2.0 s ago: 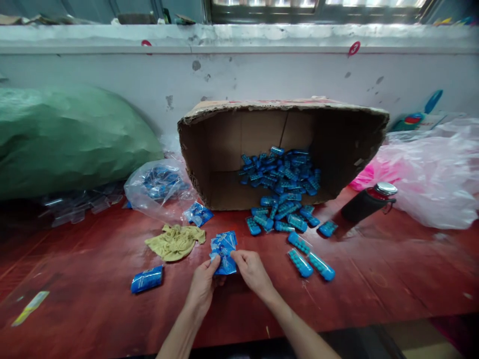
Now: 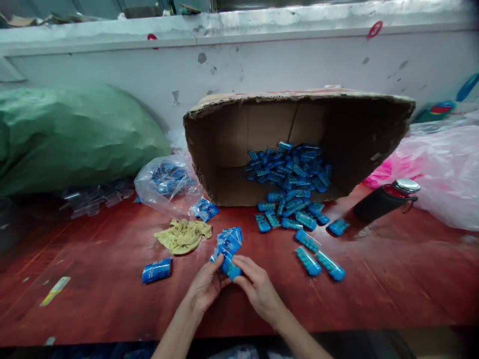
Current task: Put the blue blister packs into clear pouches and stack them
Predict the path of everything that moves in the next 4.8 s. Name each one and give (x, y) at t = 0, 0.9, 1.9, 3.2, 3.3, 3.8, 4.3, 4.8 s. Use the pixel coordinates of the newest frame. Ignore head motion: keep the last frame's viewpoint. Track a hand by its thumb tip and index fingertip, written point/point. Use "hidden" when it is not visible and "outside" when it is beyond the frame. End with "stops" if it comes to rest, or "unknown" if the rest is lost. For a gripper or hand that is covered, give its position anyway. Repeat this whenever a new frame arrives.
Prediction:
blue printed pouch: (225, 261) (231, 266) (231, 266) (228, 268) (226, 268) (155, 255) stops
blue blister pack: (231, 268) (235, 272) (236, 270) (231, 270) (229, 270) (155, 255) stops
left hand: (225, 255)/(227, 257) (232, 264)/(238, 259) (234, 263)/(240, 260) (235, 267)/(243, 267) (233, 266)/(242, 267) (181, 261)/(189, 255) (228, 252)/(226, 252) (227, 250)/(225, 253)
right hand: (236, 277)/(229, 260) (240, 288)/(232, 252) (242, 272)/(236, 251) (237, 279)/(233, 256) (236, 279)/(232, 257) (232, 251)/(232, 247) (235, 254)/(234, 258) (233, 246)/(232, 246)

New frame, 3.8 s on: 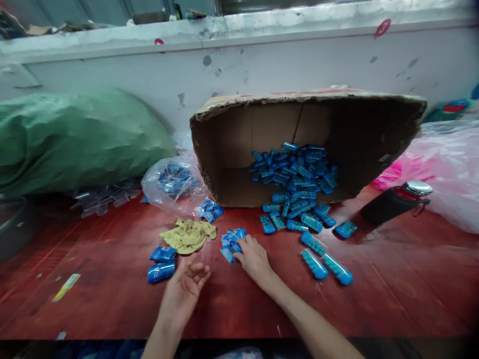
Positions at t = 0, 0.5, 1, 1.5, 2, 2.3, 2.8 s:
blue printed pouch: (229, 253) (231, 250) (235, 255) (239, 256) (239, 257) (236, 257) (231, 258)
blue blister pack: (267, 223) (267, 223) (267, 223) (267, 223) (267, 223) (261, 225) (257, 246)
left hand: (188, 261)/(195, 255) (234, 253)/(231, 253) (233, 251)/(231, 254) (240, 250)/(239, 256) (237, 252)/(235, 261) (232, 255)/(232, 265) (229, 253)/(229, 261)
right hand: (237, 252)/(237, 248) (241, 255)/(239, 259) (238, 247)/(237, 247) (241, 251)/(243, 259) (252, 240)/(251, 249) (264, 229)/(260, 226) (259, 248)/(256, 239)

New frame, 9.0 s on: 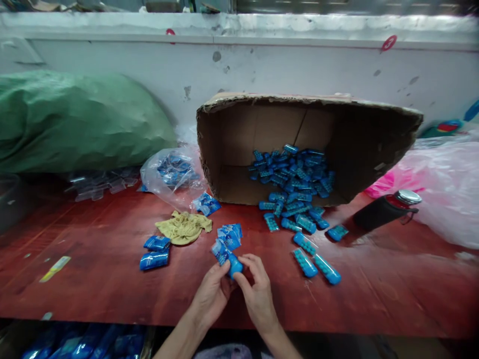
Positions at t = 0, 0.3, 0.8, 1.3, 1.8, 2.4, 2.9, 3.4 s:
blue printed pouch: (227, 258) (227, 257) (226, 259) (234, 266) (236, 271) (233, 268) (177, 254) (125, 249)
blue blister pack: (233, 264) (233, 263) (233, 270) (240, 278) (241, 276) (239, 272) (177, 254) (125, 249)
left hand: (231, 260)/(234, 258) (233, 259)/(235, 260) (228, 259)/(234, 255) (238, 272)/(247, 268) (243, 270)/(250, 267) (242, 270)/(249, 269) (174, 259)/(186, 257) (192, 230)/(190, 223)
right hand: (239, 272)/(237, 259) (239, 274)/(237, 265) (236, 281)/(241, 254) (244, 305)/(240, 249) (246, 283)/(242, 253) (241, 284)/(239, 256) (213, 280)/(215, 245) (202, 224)/(201, 225)

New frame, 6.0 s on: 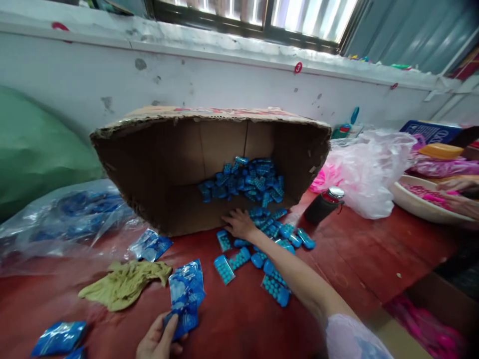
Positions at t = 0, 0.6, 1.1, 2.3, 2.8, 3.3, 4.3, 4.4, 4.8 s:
blue printed pouch: (180, 321) (179, 326) (181, 356) outside (172, 351) (171, 349) (172, 352) (173, 355) (181, 342)
blue blister pack: (224, 269) (232, 280) (231, 291) (231, 291) (222, 289) (210, 311) (196, 352) (196, 351) (189, 347)
left hand: (181, 315)/(178, 313) (180, 324)/(178, 316) (182, 339)/(184, 339) (166, 355)/outside (167, 342)/(172, 355) (163, 346)/(169, 355) (164, 345)/(172, 347) (166, 342)/(172, 346) (176, 335)/(179, 334)
right hand: (226, 228)/(222, 218) (227, 302)/(223, 282) (242, 291)/(241, 272) (189, 335)/(193, 355) (225, 293)/(220, 284) (216, 297)/(217, 286) (202, 352)/(215, 327) (200, 355)/(214, 330) outside/(197, 344)

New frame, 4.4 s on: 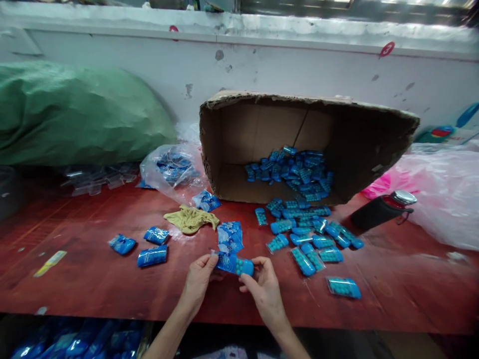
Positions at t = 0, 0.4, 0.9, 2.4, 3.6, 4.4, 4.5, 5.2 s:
blue printed pouch: (226, 262) (231, 258) (229, 263) (226, 265) (129, 255) stops
blue blister pack: (242, 266) (237, 262) (233, 270) (230, 269) (129, 255) stops
blue printed pouch: hidden hidden hidden hidden (229, 254) (234, 258) (235, 259) (235, 265)
left hand: (220, 256)/(222, 262) (227, 254)/(227, 256) (228, 260)/(234, 255) (228, 264)/(234, 262) (230, 251)/(230, 253) (234, 249)/(233, 259) (235, 251)/(234, 258) (236, 256)/(233, 263)
right hand: (243, 272)/(253, 264) (240, 274)/(241, 265) (239, 279)/(245, 254) (234, 277)/(232, 255) (237, 256)/(236, 241) (239, 251)/(241, 263) (239, 253)/(241, 262) (237, 257)/(239, 264)

